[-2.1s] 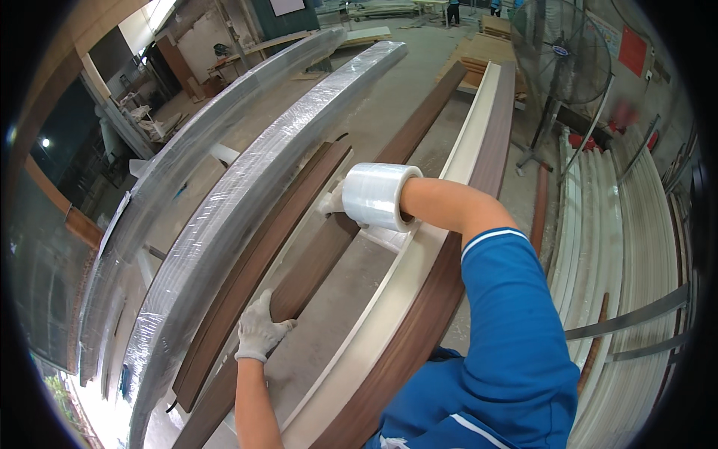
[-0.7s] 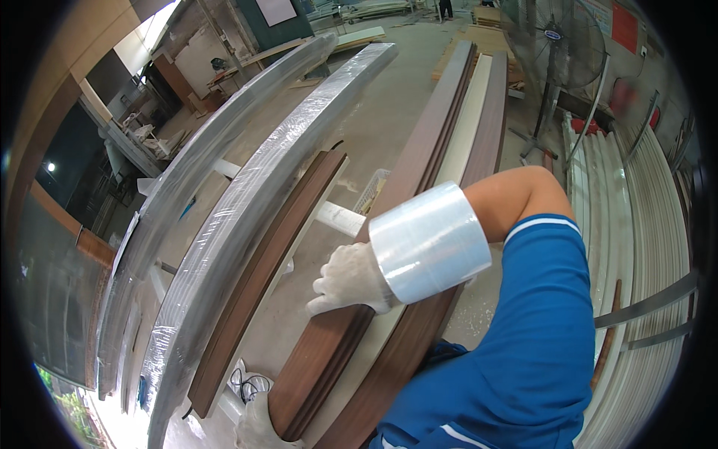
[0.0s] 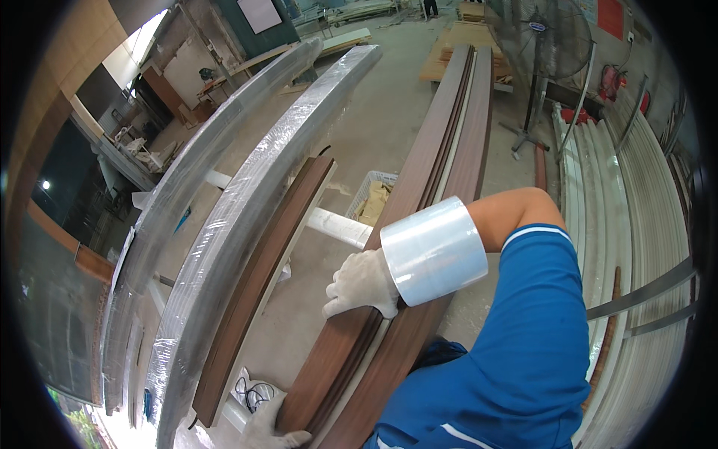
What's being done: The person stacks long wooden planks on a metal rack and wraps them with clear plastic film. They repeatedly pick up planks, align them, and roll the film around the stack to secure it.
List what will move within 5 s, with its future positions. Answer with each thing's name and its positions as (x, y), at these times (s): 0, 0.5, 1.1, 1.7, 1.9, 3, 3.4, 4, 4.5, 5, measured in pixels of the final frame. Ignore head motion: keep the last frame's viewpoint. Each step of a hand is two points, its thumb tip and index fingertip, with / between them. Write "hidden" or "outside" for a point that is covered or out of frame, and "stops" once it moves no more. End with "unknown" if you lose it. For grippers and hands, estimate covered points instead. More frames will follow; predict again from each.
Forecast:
roll of clear plastic film: (433, 251) (416, 243) (496, 295) (490, 298) (494, 296) (300, 282) (307, 296) (311, 258) (323, 257) (318, 284)
long brown wooden plank: (351, 326) (352, 321) (364, 300) (371, 293) (372, 294) (330, 375) (310, 406) (359, 339) stops
left hand: (312, 435)/(289, 392) (329, 431)/(291, 381) (326, 430)/(290, 377) (334, 415)/(297, 362) (334, 411)/(293, 362) (307, 391)/(304, 377) (283, 357)/(292, 351) (312, 294)/(307, 288) (328, 282)/(323, 276) (310, 289)/(314, 293)
right hand: (389, 309)/(332, 311) (383, 322)/(336, 297) (421, 329)/(383, 326) (416, 330)/(383, 328) (415, 330)/(384, 327) (283, 370)/(283, 354) (314, 362)/(328, 355) (248, 304)/(254, 307) (315, 293)/(287, 293) (347, 227)/(348, 230)

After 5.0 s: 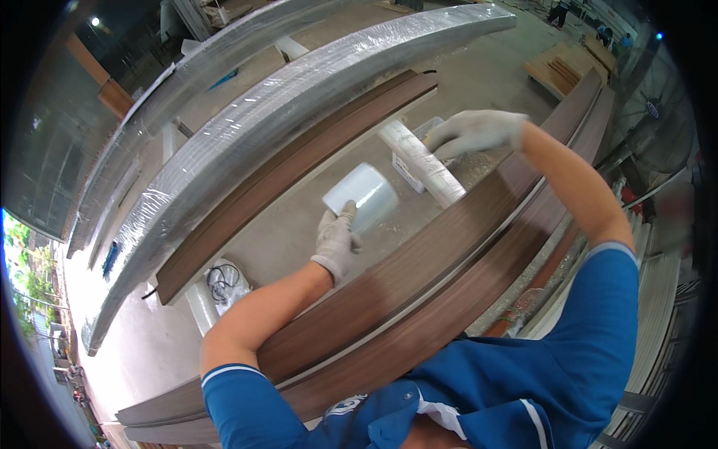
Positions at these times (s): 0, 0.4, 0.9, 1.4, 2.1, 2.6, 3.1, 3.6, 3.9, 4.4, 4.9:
roll of clear plastic film: (361, 199) (362, 223) (369, 246) (384, 232) (384, 249) (399, 245) (419, 291) (438, 336) (473, 392) (352, 183) hidden
left hand: (353, 201)/(350, 206) (344, 217)/(349, 229) (342, 224)/(338, 239) (384, 243)/(357, 206) (369, 234)/(357, 229) (389, 220)/(389, 229) (422, 267)/(408, 255) (399, 257)/(401, 246) (399, 254)/(401, 247) (397, 274)/(401, 268) (412, 335)/(410, 326)
right hand: (439, 160)/(432, 163) (472, 320)/(465, 320) (376, 229)/(370, 223) (391, 234)/(379, 227) (385, 242)/(376, 236) (406, 243)/(398, 233) (441, 299)/(435, 286) (453, 320)/(447, 313) (484, 378)/(482, 382) (353, 163)/(331, 194) (382, 266)/(367, 266)

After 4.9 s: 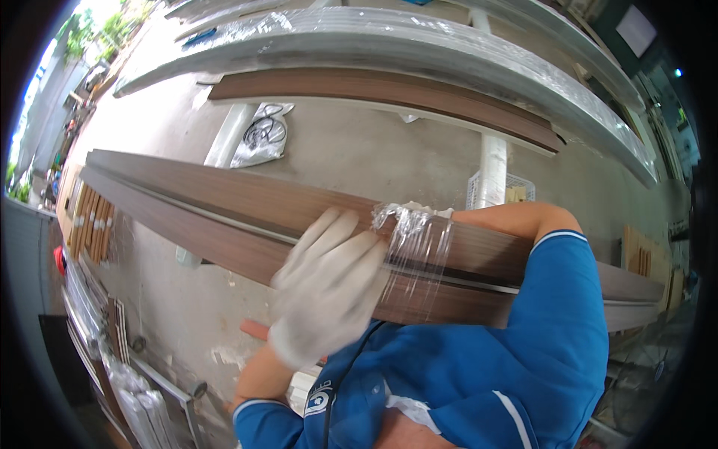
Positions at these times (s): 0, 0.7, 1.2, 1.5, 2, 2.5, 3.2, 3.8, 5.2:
roll of clear plastic film: hidden hidden (349, 228) (382, 138) (340, 195) (250, 329) (309, 236) (363, 159) (519, 151)
left hand: (357, 281)/(363, 273) (347, 254)/(343, 248) (271, 283)/(210, 227) (285, 215)/(251, 189) (343, 246)/(349, 240) (214, 359)/(201, 310) (343, 271)/(347, 266) (327, 124)/(348, 132) (363, 183)/(356, 171)
right hand: (388, 228)/(378, 217) (398, 236)/(386, 206) (400, 258)/(353, 116) (398, 131)/(389, 101) (412, 215)/(395, 188) (417, 228)/(355, 102) (407, 222)/(389, 209) (392, 160)/(354, 165) (558, 157)/(556, 119)

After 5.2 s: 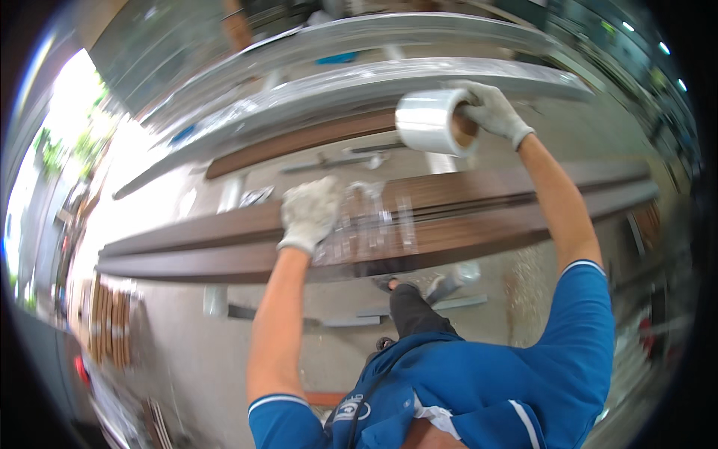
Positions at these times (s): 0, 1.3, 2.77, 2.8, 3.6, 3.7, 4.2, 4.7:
roll of clear plastic film: (435, 122) (618, 282) (634, 243) (637, 240) (631, 234) (631, 233) (663, 228) hidden
left hand: (338, 190)/(332, 187) (676, 272)/(664, 275) (651, 208)/(653, 202) (651, 208)/(653, 202) (652, 208)/(654, 200) (652, 209)/(653, 202) (651, 210)/(652, 202) (653, 215)/(652, 208)
right hand: (464, 110)/(449, 87) (623, 273)/(627, 268) (635, 233)/(634, 225) (638, 232)/(638, 225) (619, 186)/(615, 179) (627, 221)/(625, 214) (662, 222)/(663, 218) (618, 173)/(612, 176)

